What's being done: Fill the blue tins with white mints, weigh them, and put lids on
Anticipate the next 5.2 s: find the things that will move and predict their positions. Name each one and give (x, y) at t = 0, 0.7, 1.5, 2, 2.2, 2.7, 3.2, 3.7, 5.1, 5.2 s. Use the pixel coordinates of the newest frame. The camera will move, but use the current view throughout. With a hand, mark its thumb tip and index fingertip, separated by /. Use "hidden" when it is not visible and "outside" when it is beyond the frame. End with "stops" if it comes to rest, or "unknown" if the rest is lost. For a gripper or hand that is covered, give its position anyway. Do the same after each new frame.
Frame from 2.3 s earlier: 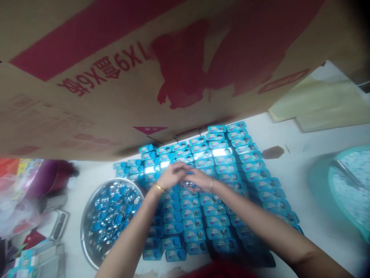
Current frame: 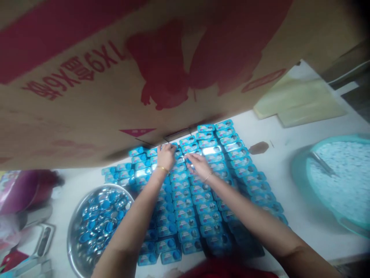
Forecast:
handful of blue and silver capsules: (191, 166) (197, 171) (198, 181) (197, 182) (199, 183) (199, 179) (196, 183) (194, 180) (205, 192) (205, 193)
left hand: (173, 153)/(177, 149) (176, 153)/(175, 153) (195, 182)/(196, 178) (182, 171)/(181, 171) (179, 161)/(177, 162) (182, 160)/(177, 162) (188, 179)/(191, 178) (187, 174)/(187, 173) (184, 175)/(180, 176) (184, 174)/(179, 177)
right hand: (187, 154)/(185, 158) (196, 164)/(194, 167) (198, 176)/(196, 176) (196, 178)/(196, 177) (197, 179)/(196, 177) (200, 176)/(200, 175) (197, 182)/(196, 178) (195, 181)/(195, 176) (204, 182)/(199, 186) (203, 182)/(197, 187)

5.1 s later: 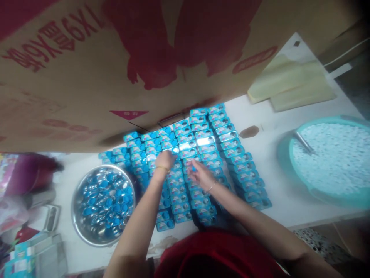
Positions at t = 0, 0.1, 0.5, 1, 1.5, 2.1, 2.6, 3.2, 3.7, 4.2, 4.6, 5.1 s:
handful of blue and silver capsules: (194, 169) (193, 171) (190, 176) (194, 178) hidden hidden hidden hidden hidden hidden hidden hidden
handful of blue and silver capsules: hidden hidden hidden hidden hidden hidden hidden hidden (100, 210) (177, 224) (211, 215) (210, 208)
left hand: (176, 157)/(173, 158) (177, 156)/(172, 159) (189, 173)/(189, 171) (174, 164)/(174, 165) (178, 165)/(174, 167) (178, 172)/(174, 175) (161, 191)/(161, 189) (121, 255)/(128, 249) (108, 249)/(106, 239) (179, 242)/(176, 235) (181, 198)/(179, 199) (178, 182)/(177, 181)
right hand: (193, 160)/(188, 165) (192, 160)/(187, 166) (191, 164)/(182, 170) (194, 165)/(186, 169) (190, 169)/(184, 173) (197, 177)/(190, 178) (158, 197)/(158, 186) (122, 212)/(117, 211) (91, 208)/(95, 205) (169, 213)/(172, 204) (205, 203)/(203, 197) (206, 192)/(201, 193)

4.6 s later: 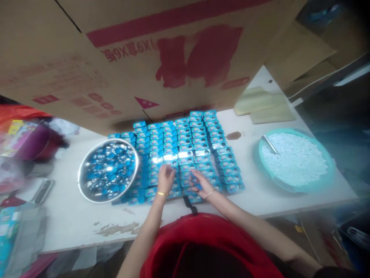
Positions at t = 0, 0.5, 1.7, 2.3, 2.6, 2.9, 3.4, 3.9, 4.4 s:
handful of blue and silver capsules: (195, 182) (195, 177) (189, 179) (186, 180) (186, 180) (192, 179) (191, 184) (187, 194) (192, 190)
left hand: (174, 170)/(172, 171) (172, 163)/(172, 162) (183, 177)/(183, 176) (183, 177)/(181, 175) (179, 173)/(178, 173) (175, 169)/(172, 170) (186, 174)/(182, 177) (181, 186)/(180, 186) (176, 176)/(171, 180)
right hand: (192, 171)/(191, 171) (194, 164)/(190, 168) (187, 168)/(185, 170) (184, 169)/(183, 173) (185, 170)/(182, 172) (190, 167)/(187, 171) (189, 171)/(188, 175) (182, 180)/(180, 183) (187, 177)/(183, 183)

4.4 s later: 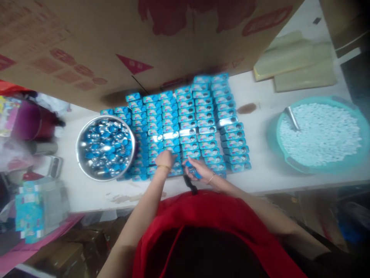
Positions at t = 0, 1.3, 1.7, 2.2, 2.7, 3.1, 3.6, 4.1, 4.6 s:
handful of blue and silver capsules: (193, 171) (196, 183) (192, 192) (207, 201) (214, 206) (213, 200) (211, 192) (210, 184) (219, 184)
left hand: (177, 155)/(172, 159) (179, 164)/(176, 165) (184, 184)/(184, 185) (180, 170)/(175, 173) (210, 198)/(208, 198) (203, 183)/(204, 179) (199, 172)/(183, 157) (211, 187)/(214, 186) (199, 167)/(196, 168)
right hand: (188, 157)/(183, 164) (189, 169)/(186, 175) (182, 180)/(183, 187) (202, 189)/(197, 191) (207, 188)/(203, 202) (209, 190)/(205, 177) (204, 190)/(201, 175) (210, 170)/(205, 178) (216, 176)/(212, 175)

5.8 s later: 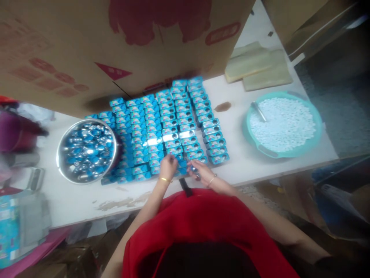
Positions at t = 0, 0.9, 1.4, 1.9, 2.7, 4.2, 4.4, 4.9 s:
handful of blue and silver capsules: (194, 171) (190, 168) (189, 161) (190, 159) (192, 155) hidden hidden hidden
left hand: (175, 159)/(176, 160) (184, 159)/(184, 159) (179, 149)/(174, 151) (183, 154)/(183, 155) (183, 146)/(180, 145) (174, 136)/(159, 119) (174, 137)/(160, 118) (173, 141)/(170, 135)
right hand: (190, 160)/(188, 163) (190, 150)/(184, 160) (190, 150)/(184, 156) (185, 147)/(184, 147) (193, 144)/(187, 149) (174, 145)/(174, 134) (173, 145)/(174, 136) (179, 145)/(175, 134)

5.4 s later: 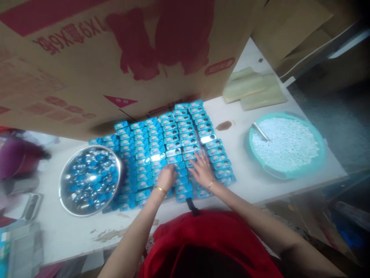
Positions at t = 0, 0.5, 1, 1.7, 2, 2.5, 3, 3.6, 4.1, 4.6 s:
handful of blue and silver capsules: hidden hidden hidden hidden (93, 170) (99, 194) (180, 174) (194, 155) (191, 148) (191, 146)
blue and silver capsule: hidden hidden hidden hidden hidden hidden (164, 158) (174, 145) hidden hidden
left hand: (173, 170)/(176, 170) (176, 150)/(175, 148) (178, 151)/(172, 150) (140, 209)/(143, 211) (143, 204)/(145, 206) (81, 193)/(91, 190) (165, 157)/(164, 158) (178, 144)/(173, 146) (175, 139)/(174, 139) (175, 138)/(170, 140)
right hand: (190, 169)/(188, 160) (181, 160)/(179, 150) (180, 158)/(177, 151) (103, 184)/(99, 180) (91, 173)/(91, 175) (88, 185)/(86, 189) (177, 163)/(171, 162) (190, 147)/(187, 148) (188, 138)/(187, 141) (189, 138)/(186, 139)

